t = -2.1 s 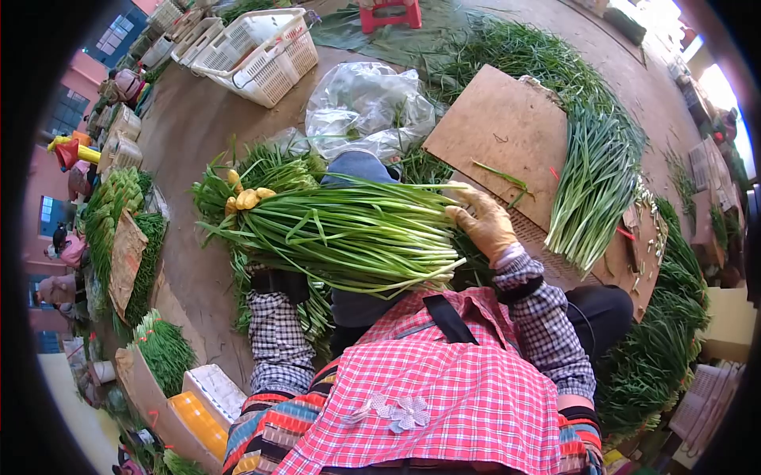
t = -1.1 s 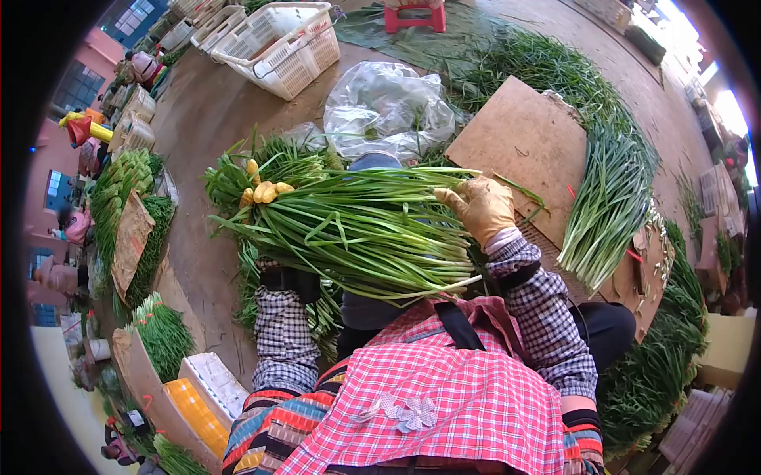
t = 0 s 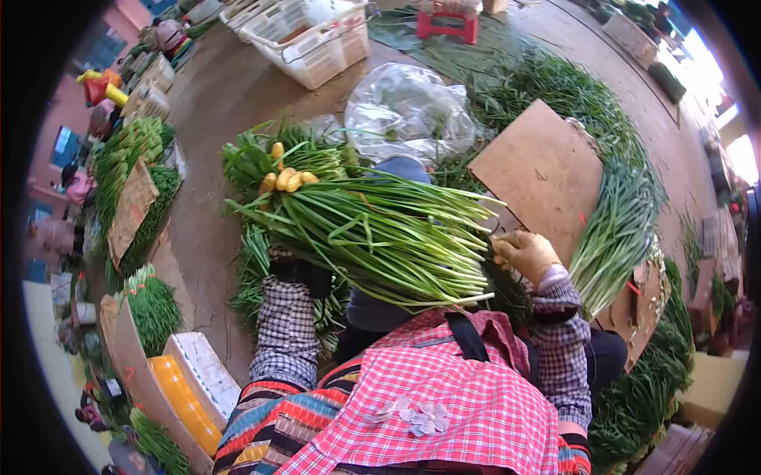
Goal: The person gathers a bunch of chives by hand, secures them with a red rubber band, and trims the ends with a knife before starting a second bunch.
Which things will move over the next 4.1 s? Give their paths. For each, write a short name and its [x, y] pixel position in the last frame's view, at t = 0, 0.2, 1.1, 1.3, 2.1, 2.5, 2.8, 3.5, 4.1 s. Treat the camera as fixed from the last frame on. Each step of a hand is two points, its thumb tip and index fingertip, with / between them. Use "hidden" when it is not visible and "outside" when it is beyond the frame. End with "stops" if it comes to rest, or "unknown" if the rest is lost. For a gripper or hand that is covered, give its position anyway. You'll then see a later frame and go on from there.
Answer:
right hand: [503, 242]/[511, 224] [475, 219]/[477, 201] [511, 256]/[505, 259] [489, 272]/[492, 265] [430, 265]/[430, 211] [407, 252]/[401, 229] [427, 240]/[422, 229] [455, 282]/[455, 265] [419, 255]/[421, 256]

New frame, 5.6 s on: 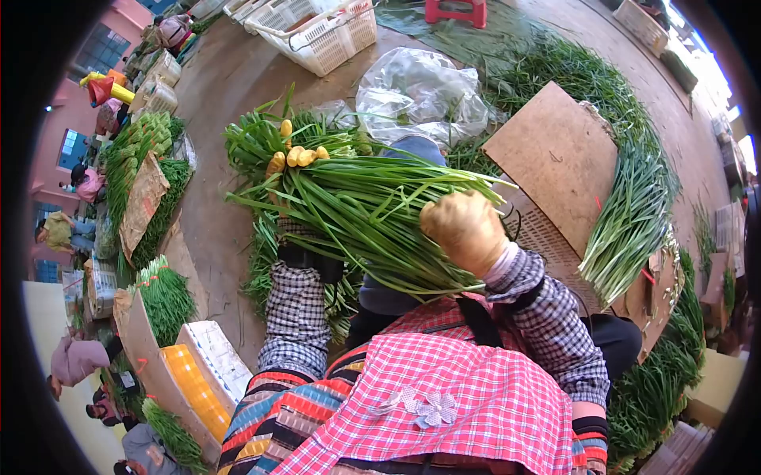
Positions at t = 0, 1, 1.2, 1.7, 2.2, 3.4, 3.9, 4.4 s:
bunch of green chives: [366, 210] [380, 214] [383, 212] [384, 212] [383, 211] [385, 213] [378, 217] [377, 220]
left hand: [276, 157]/[290, 124] [277, 165]/[287, 138] [280, 166]/[289, 141] [280, 166]/[287, 142] [282, 166]/[291, 147] [282, 166]/[293, 141] stops
right hand: [438, 222]/[438, 220] [490, 281]/[469, 265] [509, 265]/[466, 256] [489, 274]/[462, 248] [507, 284]/[498, 267] [477, 267]/[460, 238] [471, 273]/[457, 248] [462, 313]/[444, 279]

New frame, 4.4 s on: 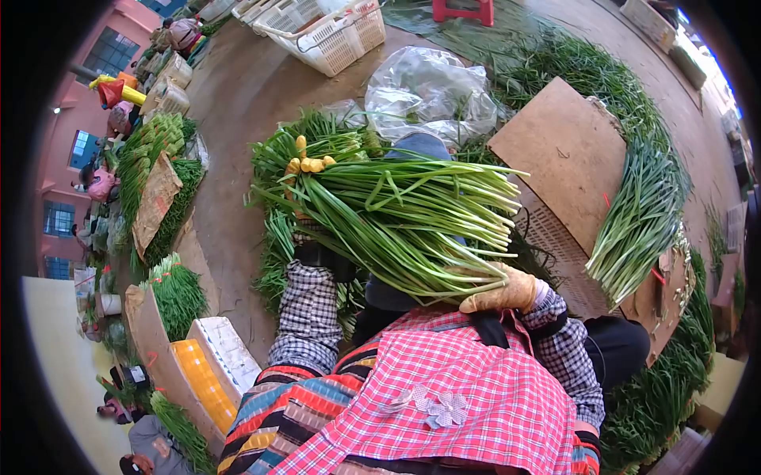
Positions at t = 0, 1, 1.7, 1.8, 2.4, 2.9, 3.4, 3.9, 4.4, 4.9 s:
right hand: [464, 308]/[447, 275] [549, 306]/[554, 300] [420, 214]/[406, 204] [450, 192]/[447, 190] [488, 258]/[485, 254] [485, 294]/[485, 265] [511, 257]/[502, 255] [527, 224]/[530, 210] [450, 181]/[459, 172] [548, 227]/[533, 230]

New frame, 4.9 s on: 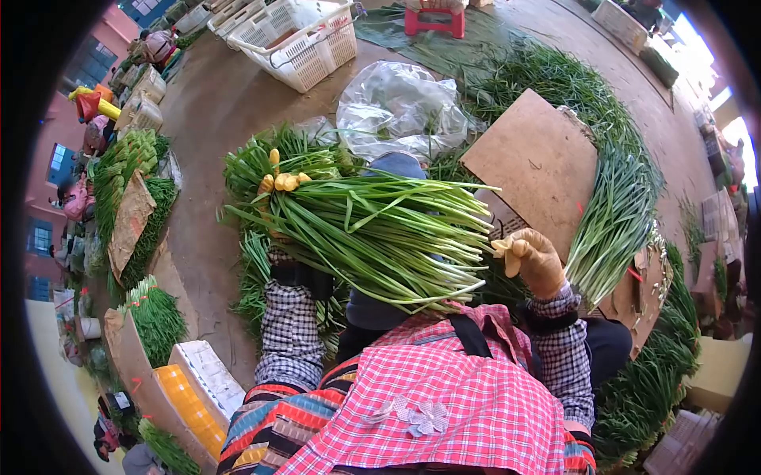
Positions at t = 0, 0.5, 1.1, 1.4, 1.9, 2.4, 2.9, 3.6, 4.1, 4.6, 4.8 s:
bunch of green chives: [361, 228] [363, 228] [359, 228] [363, 228] [363, 226] [361, 226] [362, 228] [332, 204] [474, 103] [502, 183] [426, 159]
left hand: [264, 179]/[278, 151] [266, 180]/[281, 154] [264, 181]/[278, 154] [266, 182]/[280, 156] [265, 183]/[279, 158] [263, 185]/[276, 161] [265, 183]/[281, 155] [263, 147]/[278, 120] [519, 71]/[516, 60] [526, 101]/[538, 77] [377, 61]/[393, 62]
right hand: [524, 239]/[510, 243] [462, 238]/[467, 220] [484, 251]/[489, 245] [491, 261]/[489, 247] [466, 242]/[457, 234] [508, 270]/[513, 267] [473, 231]/[477, 223] [431, 311]/[436, 218] [456, 214]/[472, 133] [529, 189]/[493, 169] [539, 187]/[529, 164]

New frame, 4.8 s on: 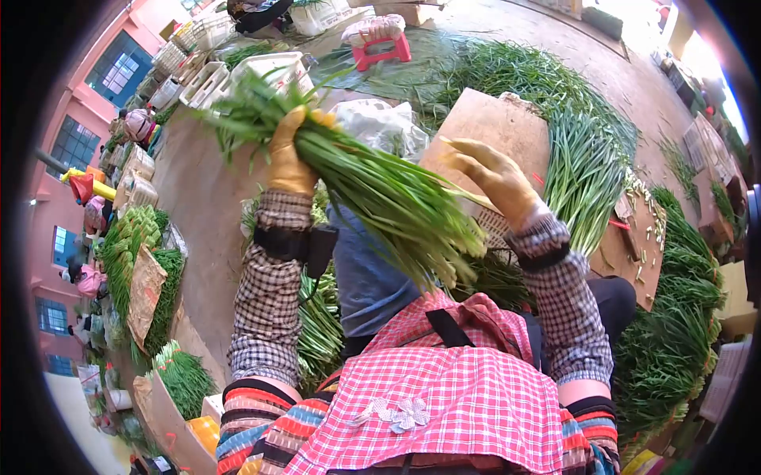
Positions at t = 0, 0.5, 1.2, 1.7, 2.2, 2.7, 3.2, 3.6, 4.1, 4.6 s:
bunch of green chives: [357, 176] [331, 205] [330, 211] [331, 216] [329, 216] [332, 215] [328, 217] stops
left hand: [297, 114]/[312, 110] [253, 177]/[260, 174] [252, 187]/[261, 184] [250, 199]/[259, 195] [249, 204]/[258, 200] [251, 205]/[259, 200] [247, 206]/[256, 195] [246, 203]/[256, 193] [250, 201]/[257, 183] [250, 200]/[257, 184]
right hand: [454, 166]/[447, 151] [458, 238]/[467, 212] [441, 231]/[445, 217] [459, 266]/[461, 251] [429, 251]/[421, 247] [451, 260]/[445, 249] [432, 208]/[430, 181] [419, 206]/[418, 194] [408, 217]/[404, 200] [421, 221]/[423, 212]

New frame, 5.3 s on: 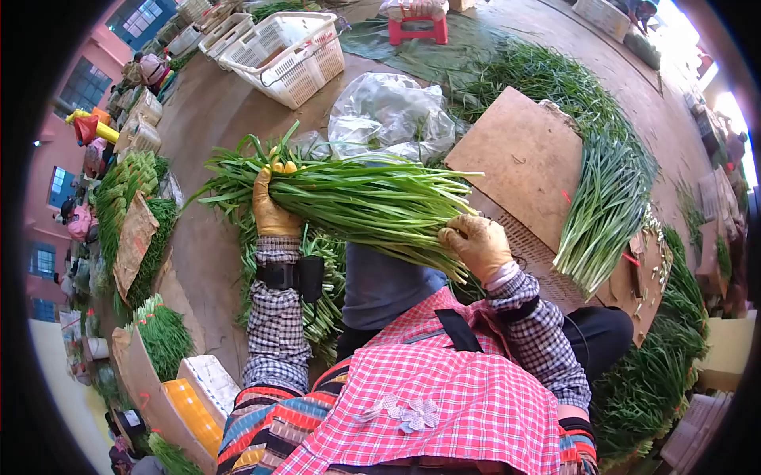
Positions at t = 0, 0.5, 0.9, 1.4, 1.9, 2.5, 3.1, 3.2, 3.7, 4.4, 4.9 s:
bunch of green chives: [347, 199] [346, 202] [345, 201] [346, 201] [347, 203] [348, 203] [350, 203] [350, 203] [351, 203] [339, 202] [332, 200]
right hand: [445, 237]/[453, 232] [507, 279]/[517, 271] [445, 223]/[445, 206] [488, 200]/[484, 201] [471, 233]/[477, 224] [472, 209]/[470, 207] [480, 234]/[480, 221] [474, 233]/[475, 225] [477, 227]/[474, 222] [432, 220]/[406, 202] [397, 215]/[392, 203]

